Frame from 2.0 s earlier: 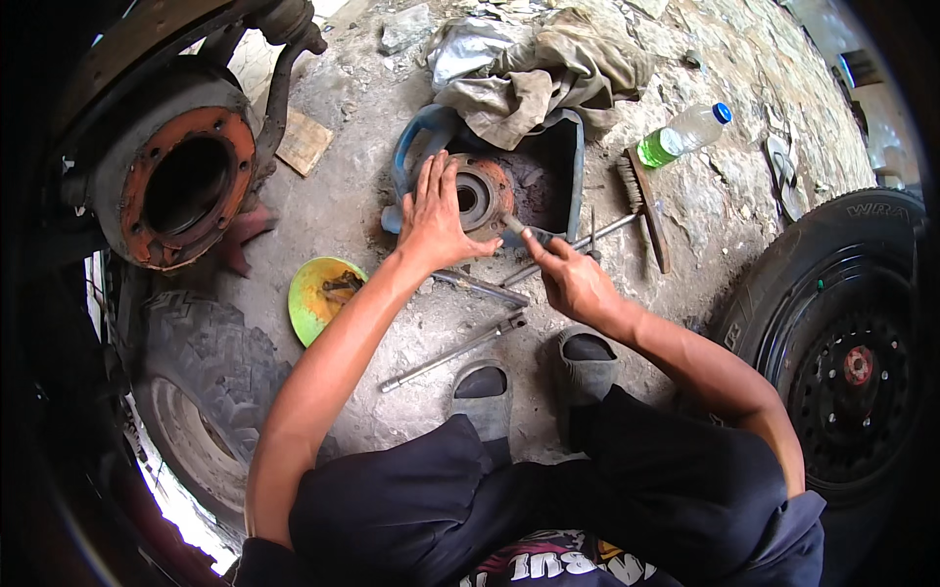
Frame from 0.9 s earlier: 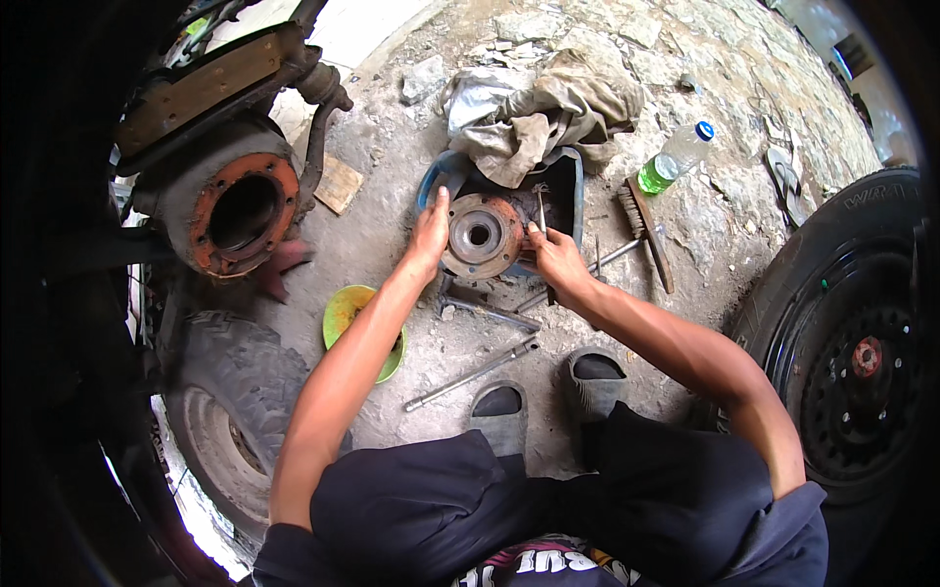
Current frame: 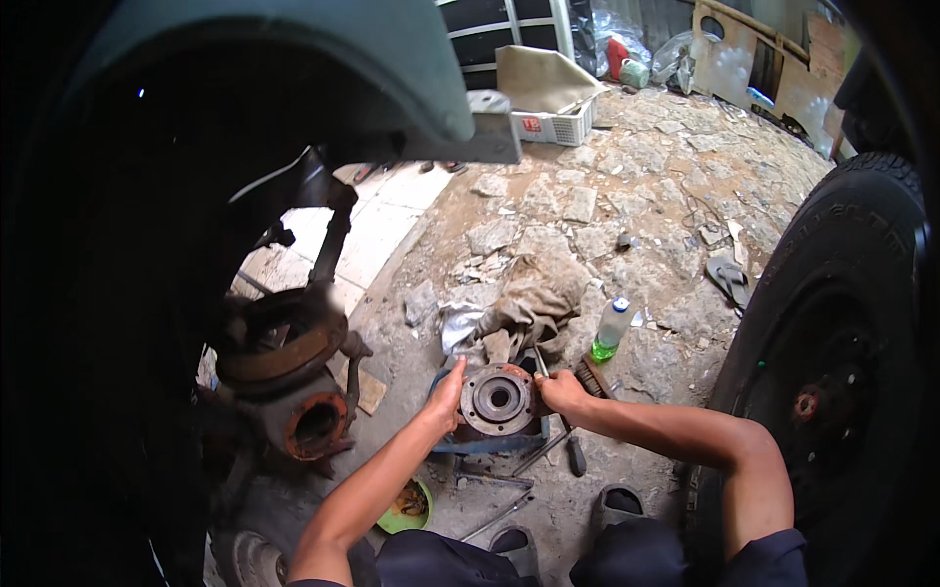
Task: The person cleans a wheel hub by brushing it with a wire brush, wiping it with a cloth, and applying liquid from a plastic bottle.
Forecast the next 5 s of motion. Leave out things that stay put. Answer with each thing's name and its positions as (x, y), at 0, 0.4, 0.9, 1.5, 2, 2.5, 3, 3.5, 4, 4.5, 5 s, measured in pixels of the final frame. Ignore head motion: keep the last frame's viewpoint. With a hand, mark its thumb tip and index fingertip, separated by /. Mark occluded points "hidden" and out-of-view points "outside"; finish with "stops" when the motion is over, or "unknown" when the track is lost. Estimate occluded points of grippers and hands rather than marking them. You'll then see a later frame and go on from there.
round rusty wheel hub: (498, 398) (518, 374) (582, 404) (582, 584) hidden hidden hidden hidden hidden outside outside
small thin wire brush: (540, 362) (560, 316) (663, 306) (817, 283) hidden hidden hidden hidden hidden outside (586, 573)
left hand: (463, 351)/(477, 375) (465, 345)/(482, 366) (474, 359)/(512, 391) (329, 457)/(426, 465) unknown
right hand: (534, 374)/(536, 391) (552, 323)/(558, 347) (660, 326)/(645, 373) (834, 354)/(782, 460) unknown

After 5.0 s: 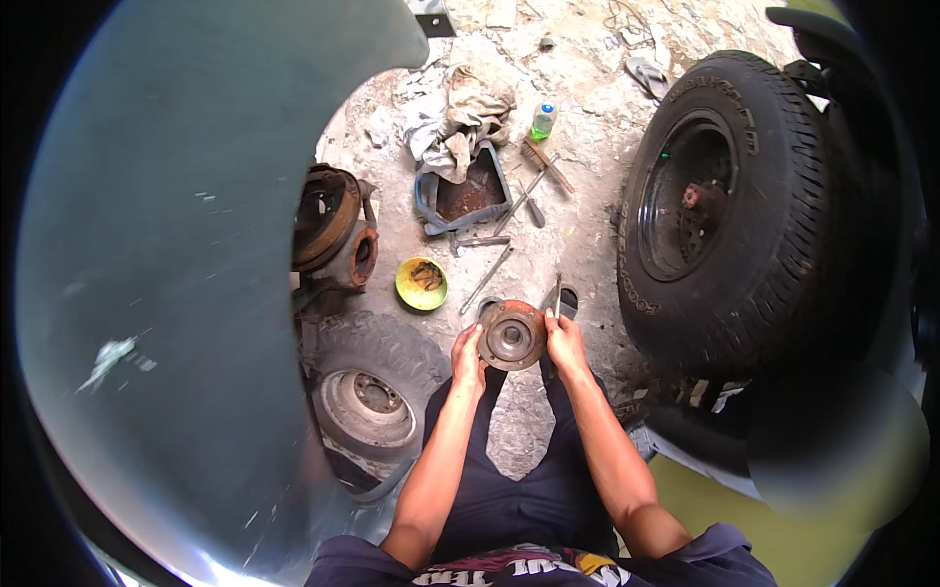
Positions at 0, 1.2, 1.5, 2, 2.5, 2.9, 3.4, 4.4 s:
round rusty wheel hub: (511, 335) (468, 185) (472, 192) (470, 193) (477, 190) stops
small thin wire brush: (558, 295) (490, 151) (491, 160) (502, 170) (499, 198) (496, 193) (498, 204) (494, 193)
left hand: (478, 325)/(478, 322) (443, 174)/(443, 175) (449, 177)/(446, 178) (488, 197)/(452, 178) (496, 210)/(459, 176) stops
right hand: (547, 311)/(539, 321) (484, 162)/(484, 170) (487, 172)/(492, 183) (498, 180)/(505, 186) (512, 220)/(509, 198) (508, 213)/(503, 192) (510, 227)/(507, 203) (504, 211)/(503, 193)

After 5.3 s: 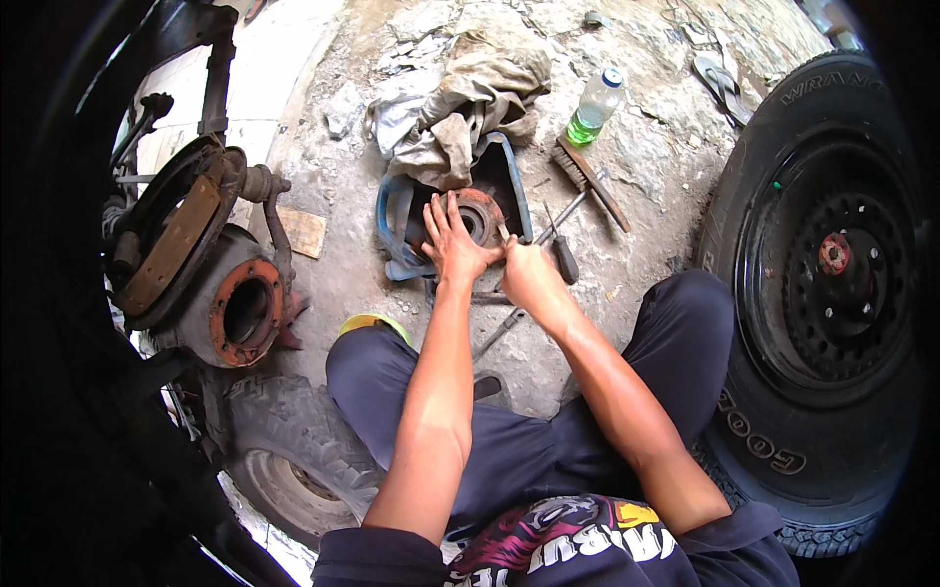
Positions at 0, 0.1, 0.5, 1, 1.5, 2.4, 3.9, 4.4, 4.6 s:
small thin wire brush: (505, 236) (505, 235) (505, 229) (502, 222) (506, 236) (502, 227) (512, 216) (506, 230) (513, 229)
left hand: (510, 241)/(448, 191) (509, 241)/(448, 191) (512, 241)/(448, 191) (510, 239)/(448, 190) (509, 242)/(447, 193) (511, 238)/(445, 192) (486, 255)/(472, 177) (488, 263)/(456, 183) (490, 263)/(465, 180)
right hand: (515, 267)/(518, 238) (511, 267)/(515, 238) (513, 263)/(516, 236) (514, 259)/(516, 232) (514, 269)/(516, 239) (517, 258)/(514, 228) (530, 226)/(529, 221) (529, 242)/(520, 228) (535, 235)/(527, 223)

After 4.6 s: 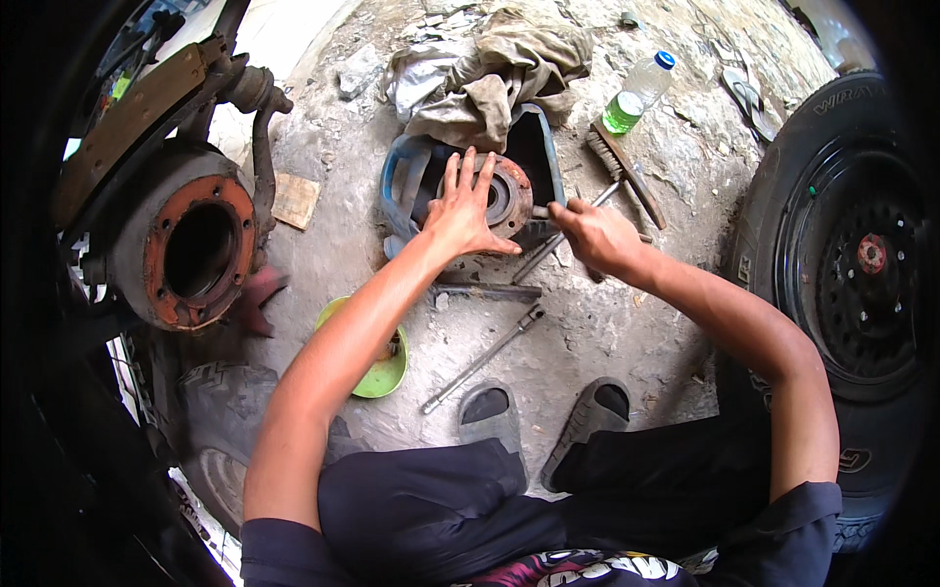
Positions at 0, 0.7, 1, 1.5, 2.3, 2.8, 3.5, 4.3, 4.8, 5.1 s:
right hand: (567, 222)/(557, 209) (564, 229)/(548, 212) (566, 233)/(552, 216) (563, 221)/(552, 200) (564, 216)/(555, 203) (559, 211)/(561, 211) (553, 209)/(557, 213) (553, 222)/(557, 223) (551, 235)/(554, 235) (558, 220)/(560, 221)

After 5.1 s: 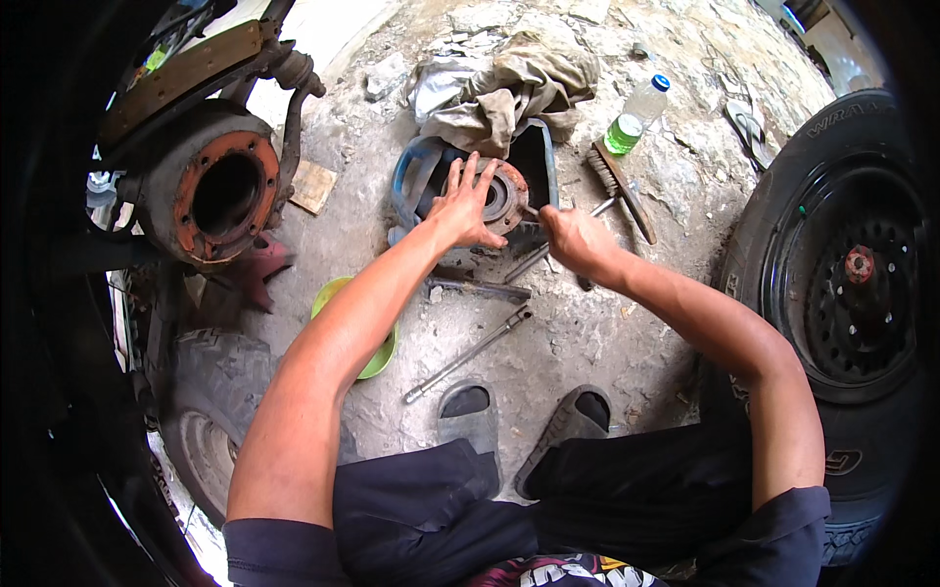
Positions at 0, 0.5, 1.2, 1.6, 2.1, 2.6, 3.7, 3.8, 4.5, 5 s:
small thin wire brush: (532, 211) (524, 228) (530, 218) (532, 217) (533, 230) (535, 219) (531, 213) (529, 210) (559, 243) (597, 236)
right hand: (551, 225)/(553, 227) (542, 240)/(542, 241) (544, 229)/(550, 233) (546, 228)/(552, 231) (546, 239)/(548, 240) (550, 234)/(550, 232) (560, 229)/(538, 205) (559, 225)/(539, 201) (574, 249)/(570, 241) (631, 115)/(689, 97)

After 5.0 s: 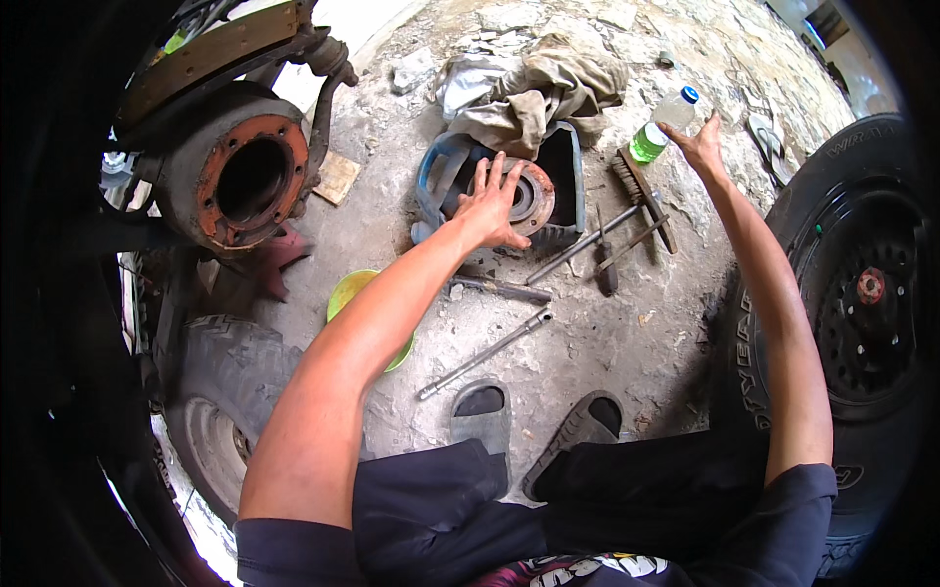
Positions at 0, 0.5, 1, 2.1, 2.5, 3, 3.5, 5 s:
small thin wire brush: (632, 244) (632, 244) (632, 244) (632, 244) (632, 244) (632, 244) (632, 244) (555, 220)
plastic bottle with blue cap: (662, 125) (624, 106) (600, 106) (600, 214) (598, 212) (644, 140) (662, 145) (672, 150)
right hand: (656, 126)/(713, 110) (623, 123)/(667, 91) (594, 121)/(629, 90) (609, 241)/(587, 183) (605, 238)/(582, 181) (635, 149)/(662, 108) (647, 144)/(679, 125) (592, 237)/(567, 213)

